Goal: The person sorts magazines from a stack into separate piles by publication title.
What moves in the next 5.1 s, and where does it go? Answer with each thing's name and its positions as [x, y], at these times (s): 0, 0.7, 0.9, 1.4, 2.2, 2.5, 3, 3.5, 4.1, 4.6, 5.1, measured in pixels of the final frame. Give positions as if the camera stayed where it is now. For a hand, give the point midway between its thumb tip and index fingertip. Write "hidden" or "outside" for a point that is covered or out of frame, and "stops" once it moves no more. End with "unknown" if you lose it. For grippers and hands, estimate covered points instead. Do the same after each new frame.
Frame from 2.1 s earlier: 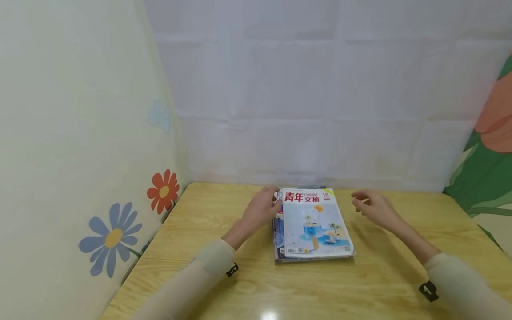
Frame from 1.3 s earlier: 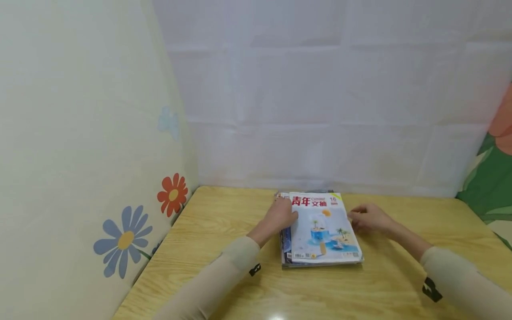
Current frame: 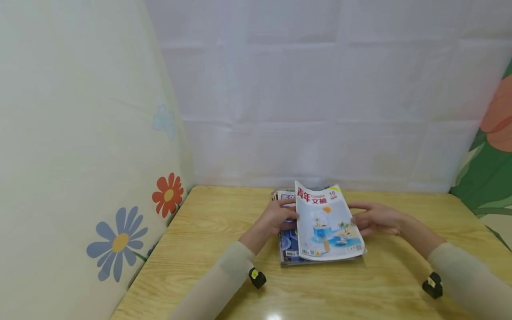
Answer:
white magazine with blue popsicle cover: [326, 223] [335, 222] [342, 219] [371, 216] [401, 223] stops
left hand: [281, 207] [290, 206] [296, 203] [322, 203] [350, 211] [355, 215] [351, 213] [344, 207] [316, 208] [291, 211] [275, 213]
right hand: [333, 211] [345, 214] [352, 212] [379, 210] [407, 217] [408, 218] [413, 216] [399, 206] [361, 207] [332, 212] [322, 215]

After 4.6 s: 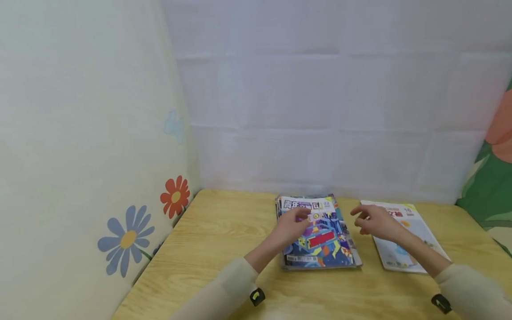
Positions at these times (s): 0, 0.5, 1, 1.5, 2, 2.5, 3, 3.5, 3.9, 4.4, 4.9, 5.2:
purple illustrated magazine: [315, 231] [314, 231] [316, 231] [315, 231] [314, 231] [314, 233] [317, 235] [318, 225] [314, 209] [319, 207] [334, 210] [346, 214]
left hand: [293, 215] [277, 217] [274, 216] [273, 215] [267, 213] [264, 214] [273, 220] [273, 210] [269, 200] [273, 199] [289, 202] [301, 207]
right hand: [334, 218] [324, 221] [322, 225] [321, 227] [324, 226] [326, 224] [326, 226] [325, 221] [324, 208] [333, 208] [347, 213] [359, 216]

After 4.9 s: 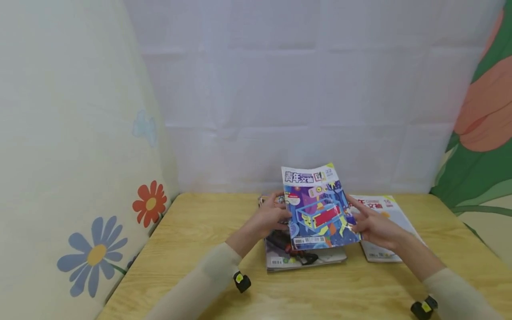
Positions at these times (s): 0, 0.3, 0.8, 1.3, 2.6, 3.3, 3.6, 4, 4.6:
purple illustrated magazine: [318, 207] [330, 210] [351, 214] [374, 220] [387, 221] stops
left hand: [272, 202] [285, 205] [305, 209] [328, 212] [346, 222] [339, 223] [340, 220] [336, 211] unknown
right hand: [330, 210] [342, 211] [362, 216] [383, 221] [397, 222] [398, 222] [394, 218] [380, 210] unknown

